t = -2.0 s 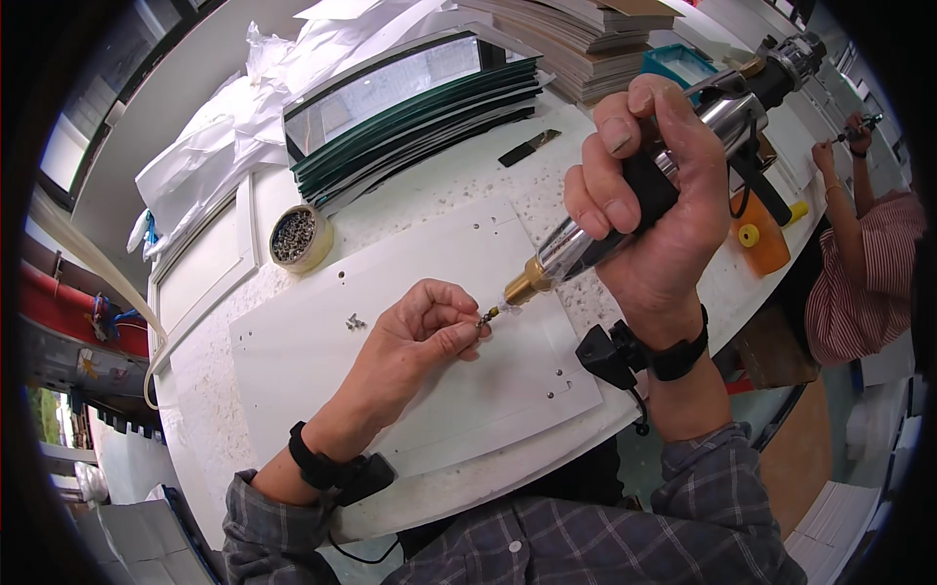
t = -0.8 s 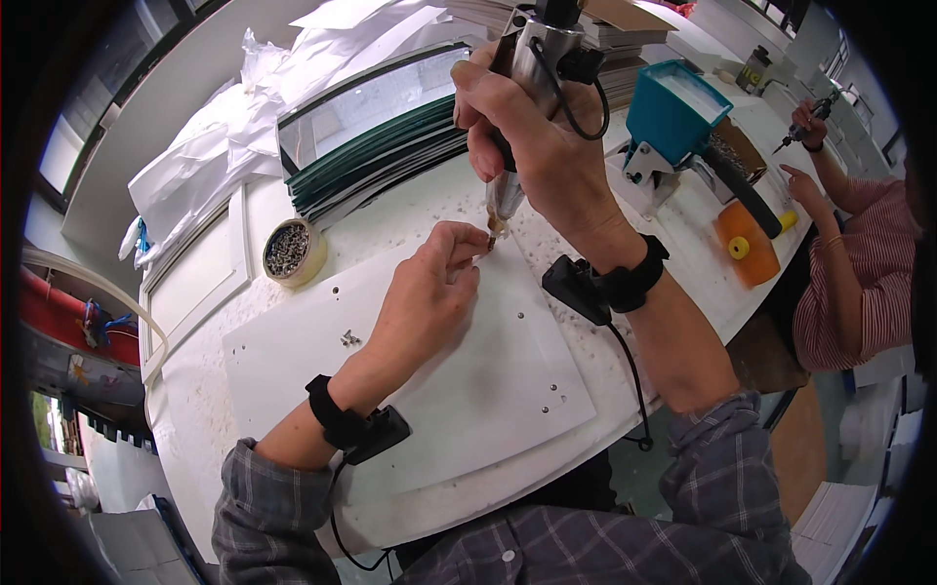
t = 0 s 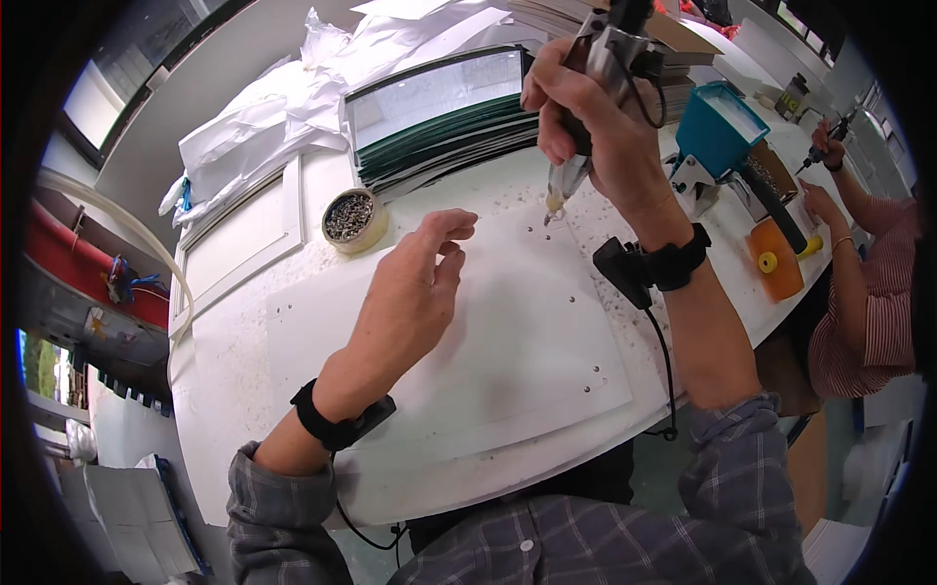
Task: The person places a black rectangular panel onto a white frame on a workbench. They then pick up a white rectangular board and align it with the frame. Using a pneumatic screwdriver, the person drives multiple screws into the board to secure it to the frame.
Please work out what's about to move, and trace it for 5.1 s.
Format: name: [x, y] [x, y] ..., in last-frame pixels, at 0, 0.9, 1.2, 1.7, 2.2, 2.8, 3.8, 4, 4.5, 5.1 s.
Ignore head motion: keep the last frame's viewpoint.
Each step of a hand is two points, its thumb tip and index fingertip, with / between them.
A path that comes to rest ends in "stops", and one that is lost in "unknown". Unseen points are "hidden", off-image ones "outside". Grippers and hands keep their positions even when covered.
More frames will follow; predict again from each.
silver pneumatic screwdriver: [593, 88] [597, 153] [615, 172] [611, 329] [537, 394] [496, 405] [388, 370] [385, 353] [362, 374] [612, 187]
small metal screw: hidden hidden hidden [417, 409] [438, 436] [442, 434] [429, 436] stops
left hand: [457, 259]/[469, 219] [396, 298]/[386, 298] [388, 301]/[381, 301] [399, 423]/[394, 418] [410, 452]/[403, 444] [418, 448]/[410, 438] [417, 444]/[419, 426] [413, 446]/[416, 425] [336, 459]/[312, 427] [392, 332]/[393, 314]
right hand: [544, 70]/[540, 87] [593, 76]/[560, 97] [616, 93]/[572, 115] [681, 222]/[605, 242] [601, 287]/[514, 317] [526, 316]/[452, 355] [303, 407]/[331, 381] [309, 411]/[333, 393] [280, 385]/[325, 355] [561, 110]/[538, 142]

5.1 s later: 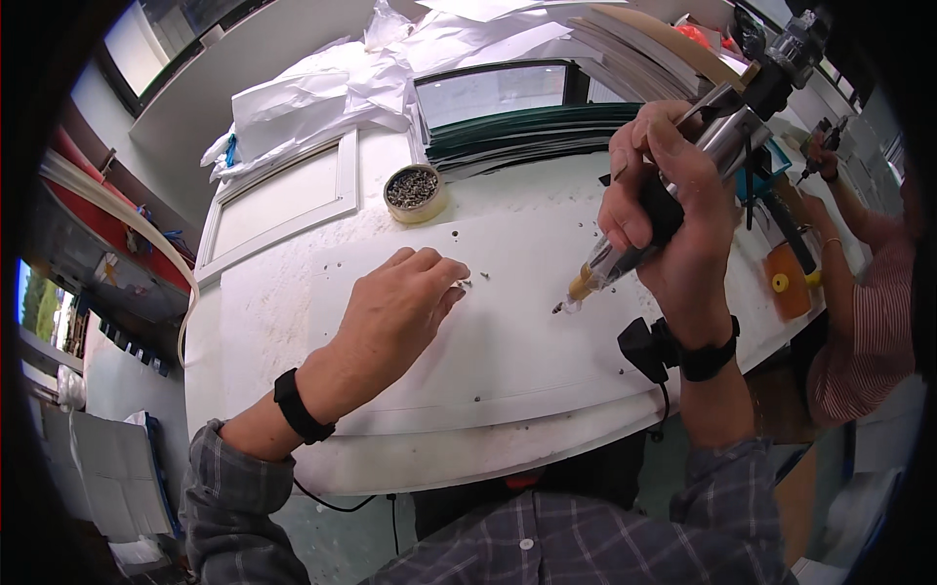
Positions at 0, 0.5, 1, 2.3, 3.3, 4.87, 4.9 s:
silver pneumatic screwdriver: [691, 175] [683, 146] [558, 102] [552, 109] [473, 99] [546, 113] [536, 115]
small metal screw: hidden hidden [452, 261] [456, 257] [461, 234] stops
left hand: [454, 293]/[458, 277] [474, 274]/[472, 267] [441, 256]/[436, 252] [442, 250]/[440, 235] [437, 246]/[453, 234] [407, 306]/[398, 296] [401, 309]/[390, 300]
right hand: [668, 118]/[642, 137] [671, 94]/[633, 106] [553, 32]/[524, 64] [563, 50]/[531, 69] [425, 89]/[431, 116] [543, 45]/[502, 73] [535, 43]/[494, 73]

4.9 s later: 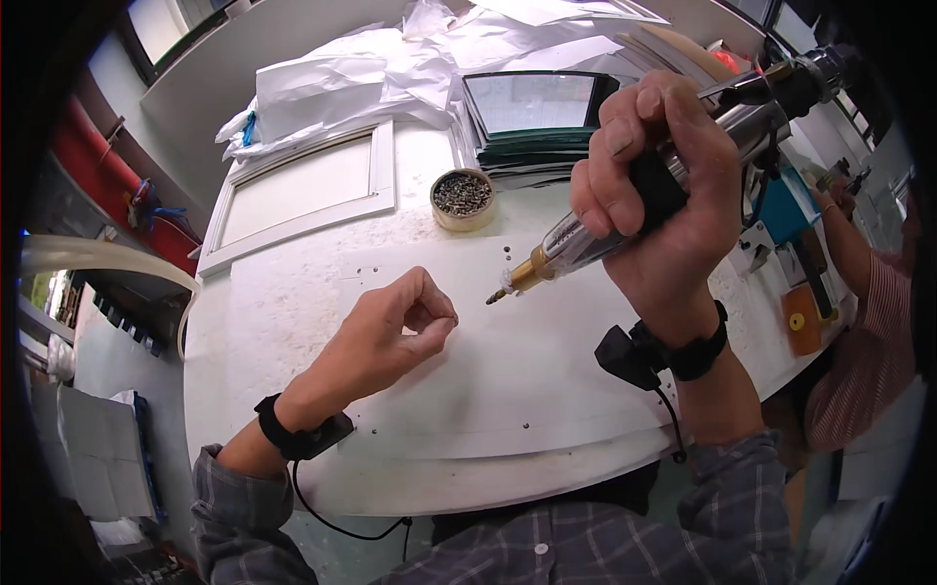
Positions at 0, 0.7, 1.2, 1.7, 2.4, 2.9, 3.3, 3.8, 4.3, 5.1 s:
silver pneumatic screwdriver: [676, 167] [522, 185] [429, 156] [293, 152] [298, 171] [380, 122] [656, 159] [703, 191] [701, 200] [472, 343]
small metal screw: [455, 323] [433, 337] [407, 314] [371, 276] [361, 285] [357, 273] stops
left hand: [444, 328]/[434, 318] [402, 342]/[393, 324] [377, 321]/[367, 305] [342, 292]/[350, 276] [335, 290]/[346, 267] [388, 325]/[392, 301] [501, 319]/[512, 302] [498, 310]/[503, 297] [489, 309]/[484, 299] [378, 438]/[366, 421]
right hand: [691, 92]/[639, 107] [541, 86]/[479, 124] [398, 70]/[373, 122] [240, 167]/[262, 189] [251, 186]/[279, 211] [295, 80]/[319, 126] [644, 72]/[615, 116] [715, 112]/[667, 153] [709, 126]/[660, 146] [490, 232]/[419, 273]

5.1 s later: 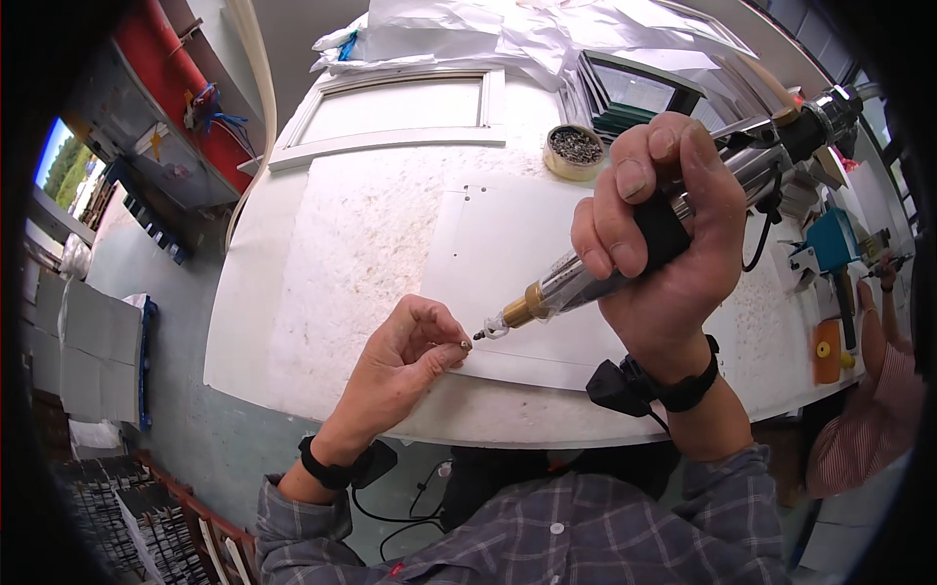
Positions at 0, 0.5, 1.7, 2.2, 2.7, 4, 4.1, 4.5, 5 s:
silver pneumatic screwdriver: [676, 216] [639, 215] [462, 164] [431, 177] [393, 194] [773, 144] [774, 144] [776, 150] [688, 129]
small metal screw: [466, 344] [471, 342] [441, 320] stops
small metal screw: hidden hidden hidden hidden hidden hidden hidden [523, 193] [482, 284]
left hand: [458, 349]/[451, 329] [459, 349]/[448, 329] [432, 330]/[428, 311] [419, 338]/[422, 307] [421, 338]/[418, 301] [567, 150]/[558, 150] [572, 145]/[565, 143] [538, 184]/[528, 188] [478, 273]/[481, 278]
right hand: [711, 139]/[655, 149] [667, 142]/[608, 152] [361, 165]/[379, 187] [332, 211]/[367, 227] [314, 245]/[352, 248] [780, 96]/[744, 107] [779, 95]/[744, 109] [801, 104]/[767, 105] [712, 57]/[665, 96]

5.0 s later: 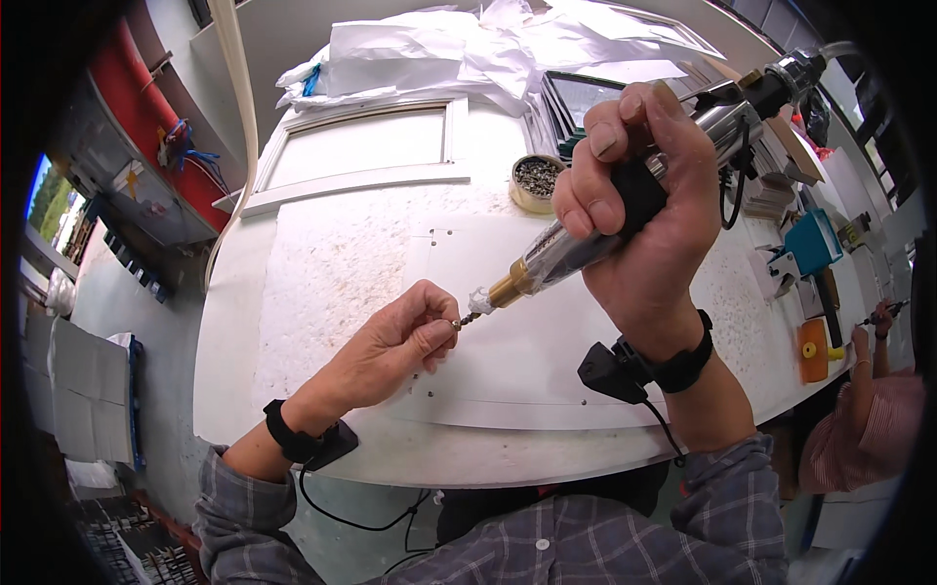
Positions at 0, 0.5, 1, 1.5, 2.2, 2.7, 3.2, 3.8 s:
silver pneumatic screwdriver: [654, 175] [641, 174] [618, 172] [584, 161] [547, 152] [443, 157] [418, 167] [259, 201]
small metal screw: [457, 323] [460, 321] [460, 318] [452, 308] [440, 301] [428, 301] [422, 307] [432, 292]
left hand: [447, 324]/[451, 328] [447, 321]/[452, 325] [448, 322]/[447, 325] [439, 317]/[435, 315] [430, 306]/[429, 303] [411, 305]/[421, 306] [398, 295]/[406, 288] [363, 347]/[375, 337]
right hand: [682, 90]/[628, 139] [666, 94]/[618, 114] [625, 88]/[575, 112] [583, 73]/[534, 102] [546, 62]/[504, 104] [369, 132]/[379, 171] [342, 178]/[363, 204] [239, 267]/[270, 213]

